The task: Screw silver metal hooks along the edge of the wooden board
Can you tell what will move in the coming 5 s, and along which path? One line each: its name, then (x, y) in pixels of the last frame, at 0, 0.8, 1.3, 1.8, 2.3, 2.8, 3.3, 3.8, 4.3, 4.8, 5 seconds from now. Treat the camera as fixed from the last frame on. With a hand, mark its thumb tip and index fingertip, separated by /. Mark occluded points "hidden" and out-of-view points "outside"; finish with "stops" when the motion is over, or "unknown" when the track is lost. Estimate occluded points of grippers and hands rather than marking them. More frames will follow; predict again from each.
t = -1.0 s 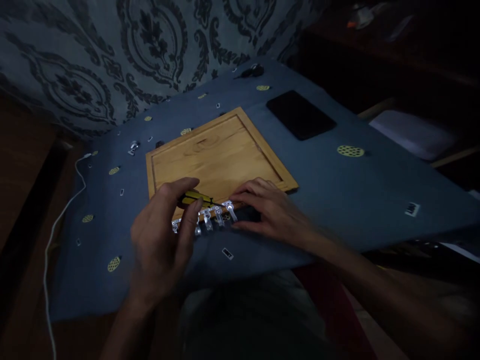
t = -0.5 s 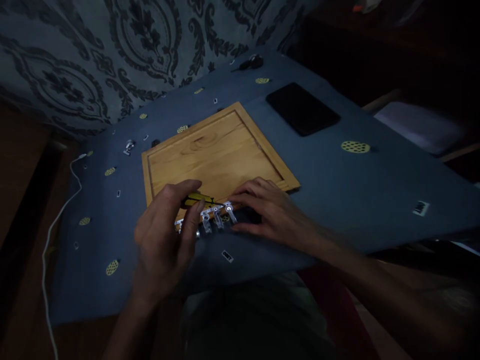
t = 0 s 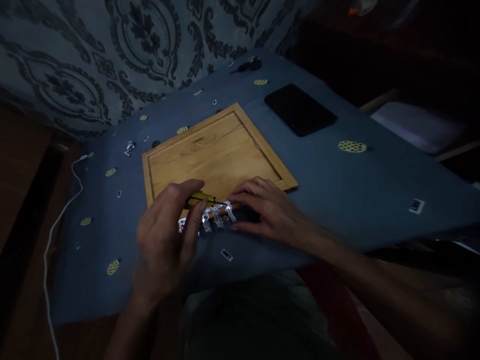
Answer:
yellow-handled screwdriver: (203, 198) (205, 197) (211, 197) (211, 193) (208, 191) (200, 194) (207, 192) (211, 192) (212, 187) stops
left hand: (201, 199)/(206, 186) (203, 202)/(212, 187) (209, 202)/(219, 190) (216, 197)/(218, 194) (217, 195)/(215, 194) (197, 196)/(199, 184) (203, 196)/(208, 188) (211, 196)/(215, 188) (215, 191)/(214, 187) (217, 192)/(214, 193) (215, 192)/(215, 191)

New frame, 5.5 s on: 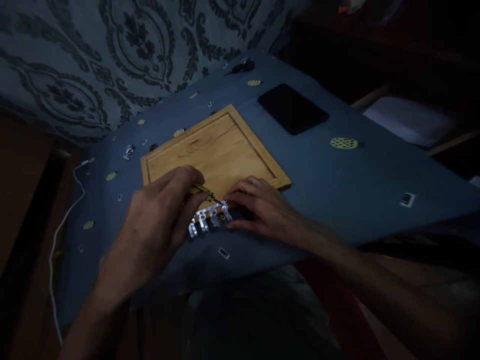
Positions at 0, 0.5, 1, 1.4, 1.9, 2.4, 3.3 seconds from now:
yellow-handled screwdriver: (203, 189) (197, 190) (203, 190) (214, 193) (210, 187) (214, 192) (175, 182)
left hand: (202, 191)/(202, 192) (197, 195)/(198, 190) (203, 193)/(202, 195) (209, 185)/(203, 194) (210, 190)/(198, 198) (202, 193)/(196, 207) (186, 191)/(175, 185)

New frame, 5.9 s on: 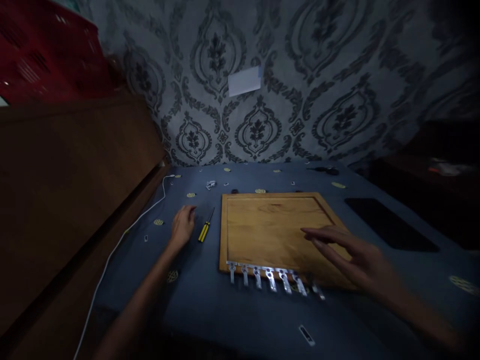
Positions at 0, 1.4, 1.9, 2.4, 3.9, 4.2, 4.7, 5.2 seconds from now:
silver metal hook: (210, 186) hidden (208, 190) hidden (348, 290) (339, 286) stops
right hand: (312, 238)/(298, 229) (317, 234)/(310, 234) (316, 238)/(308, 237) (304, 265)/(292, 241) (351, 298)/(334, 307) (343, 296)/(330, 307) (339, 297)/(330, 311) (340, 298)/(334, 317)

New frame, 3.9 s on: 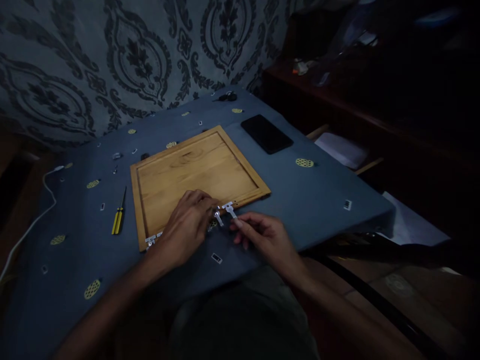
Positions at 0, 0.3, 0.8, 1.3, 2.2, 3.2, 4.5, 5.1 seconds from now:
left hand: (212, 208)/(223, 210) (211, 205)/(218, 213) (214, 207)/(218, 217) (225, 233)/(217, 212) (233, 231)/(226, 210) (229, 219)/(227, 211) (232, 225)/(229, 208) (230, 224)/(230, 206)
right hand: (230, 218)/(229, 226) (229, 218)/(228, 227) (229, 218)/(228, 229) (229, 219)/(230, 233) (228, 218)/(232, 234) (228, 218)/(232, 234) (245, 217)/(229, 210) (248, 217)/(231, 206)

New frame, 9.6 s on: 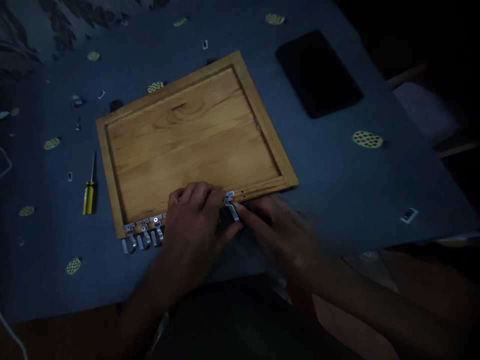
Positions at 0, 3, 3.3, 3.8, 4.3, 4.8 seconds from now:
small screw: (77, 127) (66, 138) (104, 152) (228, 199) (232, 197) (233, 195)
left hand: (237, 217)/(228, 199) (79, 136)/(73, 129) (62, 123)/(65, 129) (229, 195)/(220, 197) stops
right hand: (249, 223)/(230, 204) (247, 214)/(221, 206) (246, 214)/(226, 203) (248, 213)/(228, 200) (253, 219)/(228, 202) (254, 218)/(229, 202)

